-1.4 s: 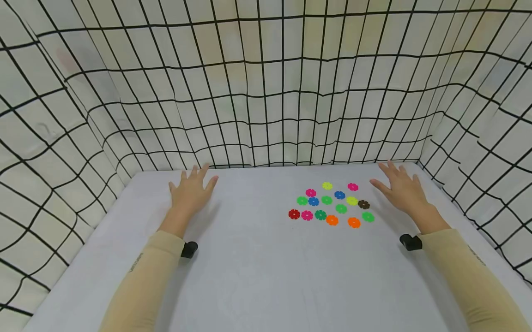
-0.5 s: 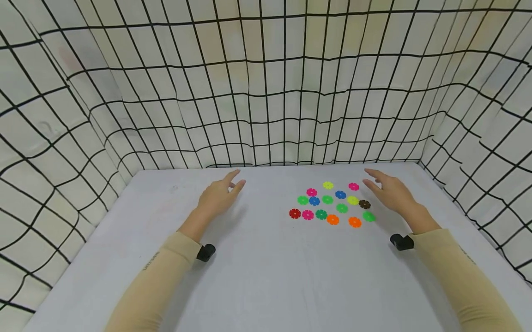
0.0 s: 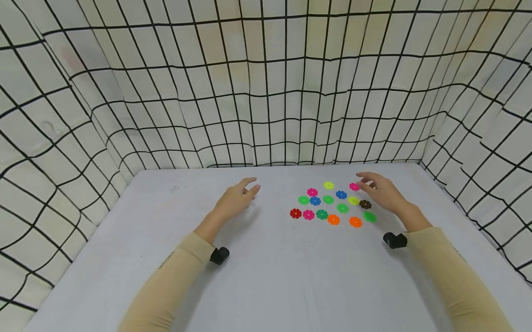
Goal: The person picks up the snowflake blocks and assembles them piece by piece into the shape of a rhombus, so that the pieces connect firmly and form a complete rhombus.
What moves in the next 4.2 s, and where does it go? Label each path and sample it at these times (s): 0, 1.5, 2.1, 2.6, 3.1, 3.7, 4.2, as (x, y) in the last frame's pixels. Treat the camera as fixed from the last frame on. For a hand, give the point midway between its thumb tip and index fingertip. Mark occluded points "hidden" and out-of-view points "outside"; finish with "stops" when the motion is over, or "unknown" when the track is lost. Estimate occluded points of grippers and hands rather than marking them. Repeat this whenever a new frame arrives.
red snowflake block: (296, 213) (296, 213) (296, 213) (296, 214) (298, 213) (293, 208) (280, 196)
left hand: (248, 182) (281, 204) (285, 211) (285, 213) (287, 214) (283, 209) (273, 197)
right hand: (346, 180) (340, 198) (342, 200) (343, 199) (341, 199) (340, 197) (339, 193)

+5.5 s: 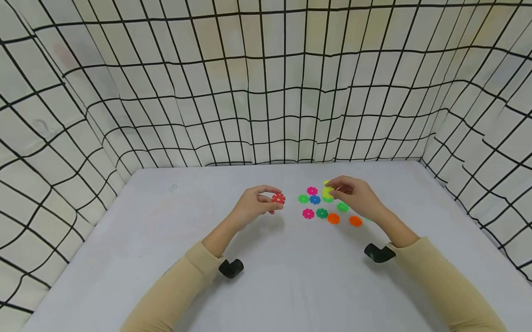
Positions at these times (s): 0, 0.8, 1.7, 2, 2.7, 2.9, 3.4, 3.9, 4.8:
red snowflake block: (278, 199) (287, 207) (286, 207) (288, 207) (287, 206) (288, 206) (287, 203) (285, 205) (277, 206)
yellow snowflake block: (327, 193) (304, 204) (299, 207) (299, 207) (299, 207) (299, 207) (297, 202) (293, 202) (286, 204)
left hand: (272, 198) (279, 207) (280, 207) (281, 207) (282, 206) (282, 207) (282, 204) (279, 202) (269, 204)
right hand: (318, 190) (294, 203) (289, 206) (290, 206) (289, 207) (290, 207) (288, 204) (284, 202) (302, 206)

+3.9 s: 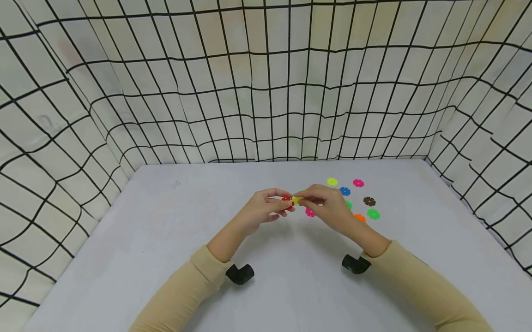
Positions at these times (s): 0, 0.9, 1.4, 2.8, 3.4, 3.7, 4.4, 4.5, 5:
orange snowflake block: (337, 218) (337, 218) (337, 218) (337, 216) (328, 207) (321, 206) (310, 207) stops
right hand: (287, 200) (305, 204) (320, 212) (324, 214) (315, 205) (309, 205) (297, 204) stops

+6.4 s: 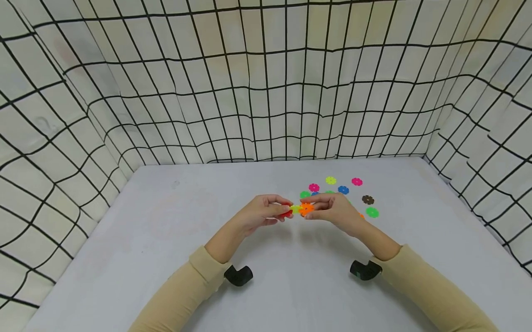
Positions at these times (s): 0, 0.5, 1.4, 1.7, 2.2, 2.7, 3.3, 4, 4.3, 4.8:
red snowflake block: (286, 213) (284, 214) (273, 212) (272, 211) (272, 211) (273, 211) (272, 212) (273, 215) stops
yellow snowflake block: (295, 209) (293, 210) (282, 205) (280, 203) (279, 203) (280, 202) (281, 204) (283, 209) stops
orange snowflake block: (307, 209) (304, 207) (291, 201) (287, 198) (287, 197) (289, 198) (288, 200) (292, 205) stops
dark green snowflake block: (322, 211) (322, 211) (322, 211) (322, 211) (322, 211) (324, 209) (320, 199) (311, 199) (307, 202) (305, 205)
left hand: (281, 207) (282, 207) (273, 201) (270, 197) (270, 195) (272, 196) (272, 197) (276, 201) stops
right hand: (293, 207) (290, 205) (300, 201) (308, 208) (314, 209) (315, 208) (311, 198) (303, 201) (300, 203) (297, 206)

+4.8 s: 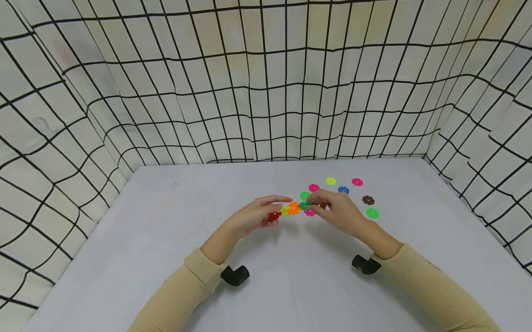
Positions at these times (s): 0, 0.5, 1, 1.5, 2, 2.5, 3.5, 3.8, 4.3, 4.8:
red snowflake block: (274, 216) (272, 207) (273, 208) (274, 209) (274, 210) (274, 209) (268, 204) stops
yellow snowflake block: (284, 210) (279, 206) (280, 208) (281, 209) (280, 209) (281, 208) (275, 203) stops
orange snowflake block: (293, 208) (289, 205) (291, 207) (291, 209) (290, 210) (291, 209) (285, 203) (283, 204) stops
dark green snowflake block: (305, 206) (300, 204) (301, 205) (302, 209) (301, 209) (301, 209) (295, 201) (294, 202) stops

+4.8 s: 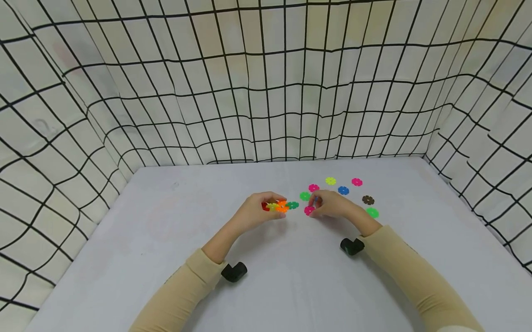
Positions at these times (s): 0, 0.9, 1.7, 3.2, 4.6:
pink snowflake block: (309, 210) (315, 208) (309, 201) (308, 203) (303, 201)
right hand: (300, 210) (305, 206) (298, 197) (297, 200) (293, 199)

